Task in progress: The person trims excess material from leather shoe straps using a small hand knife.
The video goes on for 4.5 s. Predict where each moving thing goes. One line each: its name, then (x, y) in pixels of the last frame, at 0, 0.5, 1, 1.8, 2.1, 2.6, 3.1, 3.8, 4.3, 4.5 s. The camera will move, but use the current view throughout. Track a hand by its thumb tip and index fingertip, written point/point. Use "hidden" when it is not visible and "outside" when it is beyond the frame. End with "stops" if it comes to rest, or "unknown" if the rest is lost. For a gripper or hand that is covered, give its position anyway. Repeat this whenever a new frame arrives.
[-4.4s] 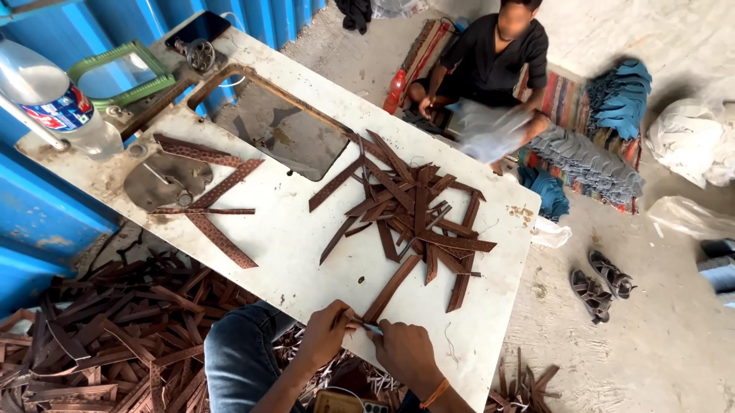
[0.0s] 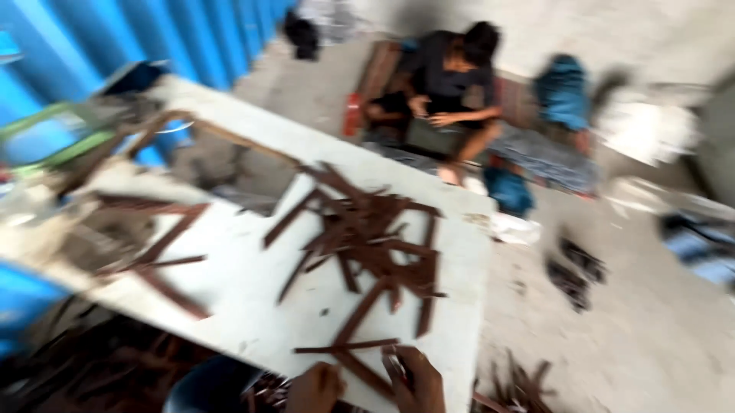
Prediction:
small metal trimming snips: (396, 365) (359, 355) (344, 348) (324, 368) (315, 366) (317, 364) (315, 364) stops
brown V-shaped leather strap: (348, 333) (316, 348) (299, 346) (302, 341) (301, 341) (301, 341) (301, 340) (301, 342) (298, 346) (295, 344)
right hand: (384, 359)/(385, 346) (359, 358)/(357, 332) (337, 357)/(344, 346) (318, 370)/(334, 367) (310, 371)/(332, 370) stops

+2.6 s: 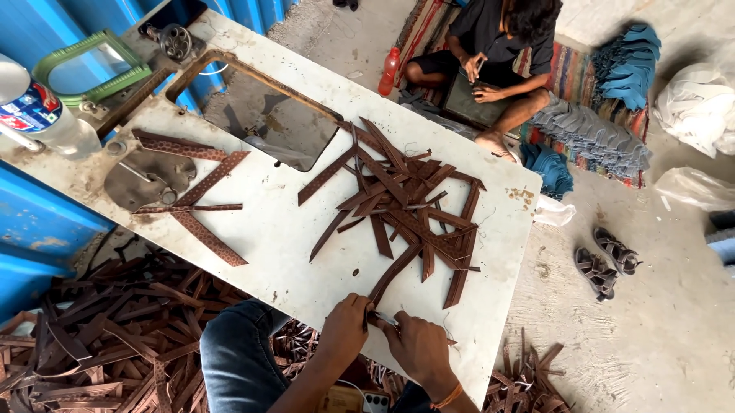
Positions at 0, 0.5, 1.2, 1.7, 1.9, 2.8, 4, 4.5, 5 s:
small metal trimming snips: (387, 320) (386, 319) (384, 318) (382, 323) (382, 322) (383, 321) (381, 307) (383, 306) (385, 313)
left hand: (364, 327)/(368, 308) (367, 330)/(368, 308) (367, 331)/(370, 309) (360, 314)/(361, 309) (361, 312)/(360, 308) (355, 309)/(357, 308) (359, 309)/(359, 308) (372, 311)/(366, 309) (355, 308)/(352, 308)
right hand: (381, 323)/(398, 332) (383, 322)/(398, 330) (382, 323)/(399, 328) (380, 322)/(394, 332) (378, 322)/(394, 327) (379, 321)/(393, 327) (369, 313)/(389, 308) stops

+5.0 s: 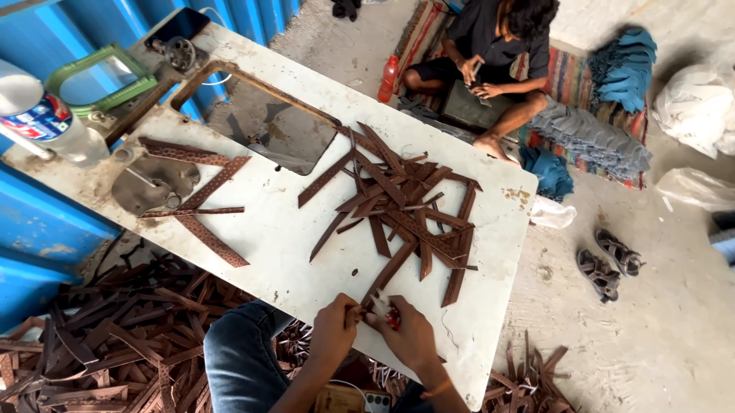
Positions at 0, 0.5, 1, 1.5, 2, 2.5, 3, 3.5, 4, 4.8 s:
small metal trimming snips: (386, 312) (380, 318) (376, 316) (381, 321) (375, 323) (376, 322) (371, 319) (372, 323) (372, 319) (378, 332)
brown V-shaped leather strap: (377, 288) (373, 298) (371, 297) (371, 297) (375, 300) (374, 299) (372, 299) (373, 296) (371, 300) (365, 308)
left hand: (356, 308)/(353, 308) (356, 318)/(354, 313) (358, 317)/(354, 316) (353, 312)/(351, 308) (348, 304)/(352, 308) (351, 305)/(353, 308) (351, 303)/(354, 307) (363, 314)/(358, 310) (350, 314)/(347, 310) (282, 328)/(286, 323)
right hand: (374, 313)/(389, 307) (376, 323)/(394, 329) (375, 320)/(390, 325) (377, 323)/(395, 330) (373, 325)/(389, 333) (377, 326)/(391, 329) (369, 324)/(386, 329) (371, 326)/(382, 325) (370, 323)/(387, 328) (369, 339)/(383, 319)

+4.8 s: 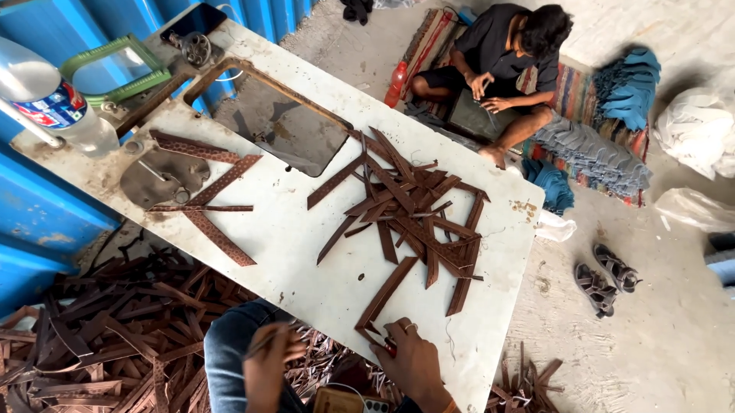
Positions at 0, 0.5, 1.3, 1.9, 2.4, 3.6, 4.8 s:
small metal trimming snips: (382, 341) (363, 297) (458, 322) (411, 333) (404, 325) (378, 331) (380, 334)
brown V-shaped leather strap: hidden hidden (398, 276) (363, 294) (374, 305) stops
right hand: (373, 347)/(388, 327) (346, 309)/(349, 295) (474, 324)/(454, 300) (409, 335)/(409, 317) (406, 331)/(406, 311) (379, 333)/(394, 339) (375, 332)/(390, 339)

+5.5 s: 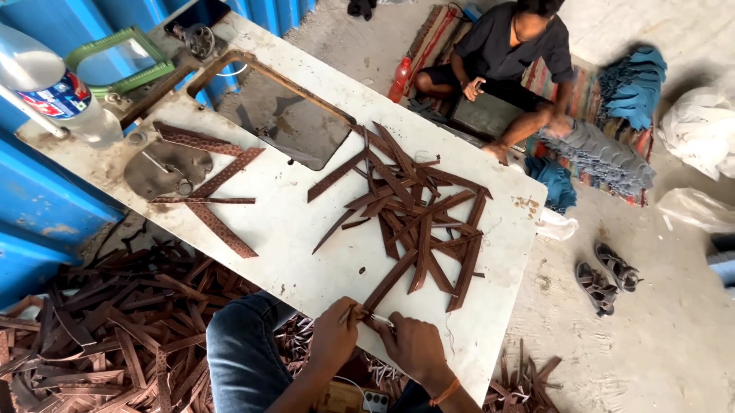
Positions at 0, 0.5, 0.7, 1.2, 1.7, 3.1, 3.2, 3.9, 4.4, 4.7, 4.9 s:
small metal trimming snips: (381, 320) (378, 321) (376, 319) (373, 321) (398, 325) (368, 314) (366, 313) (364, 313) (360, 312) (371, 327) (375, 327)
brown V-shaped leather strap: (376, 297) (376, 298) (376, 296) (371, 295) (364, 294) (369, 298) (368, 297) (369, 298) (365, 296) (360, 298) (363, 306)
left hand: (358, 310)/(357, 311) (354, 302)/(358, 310) (354, 304)/(357, 312) (343, 302)/(350, 307) (358, 305)/(352, 301) (344, 303)/(347, 302) (345, 304)/(347, 302) (339, 300)/(345, 303) (336, 297)/(342, 300) (326, 300)/(333, 304) (323, 305)/(332, 309)
right hand: (379, 324)/(394, 331) (377, 320)/(393, 329) (375, 320)/(393, 329) (374, 316)/(391, 327) (382, 323)/(399, 332) (364, 317)/(381, 326) (363, 317)/(379, 324) (360, 317)/(378, 322) (358, 315)/(373, 319) (362, 331)/(379, 315) (366, 335)/(381, 322)

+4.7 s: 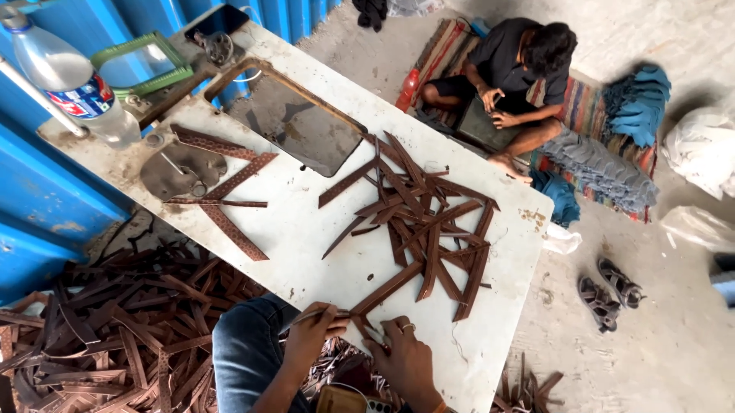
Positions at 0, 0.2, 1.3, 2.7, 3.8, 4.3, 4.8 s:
small metal trimming snips: (377, 336) (380, 337) (453, 300) (413, 318) (404, 327) (342, 307) (511, 310)
brown V-shaped leather strap: hidden hidden (438, 276) (376, 306) (378, 307) hidden hidden
brown V-shaped leather strap: (473, 283) (473, 283) (473, 283) (473, 283) (473, 283) (473, 283) (502, 279)
right hand: (368, 340)/(385, 324) (371, 345)/(386, 331) (441, 302)/(440, 298) (410, 320)/(412, 299) (390, 329)/(410, 324) (340, 306)/(339, 289) (493, 298)/(494, 291)

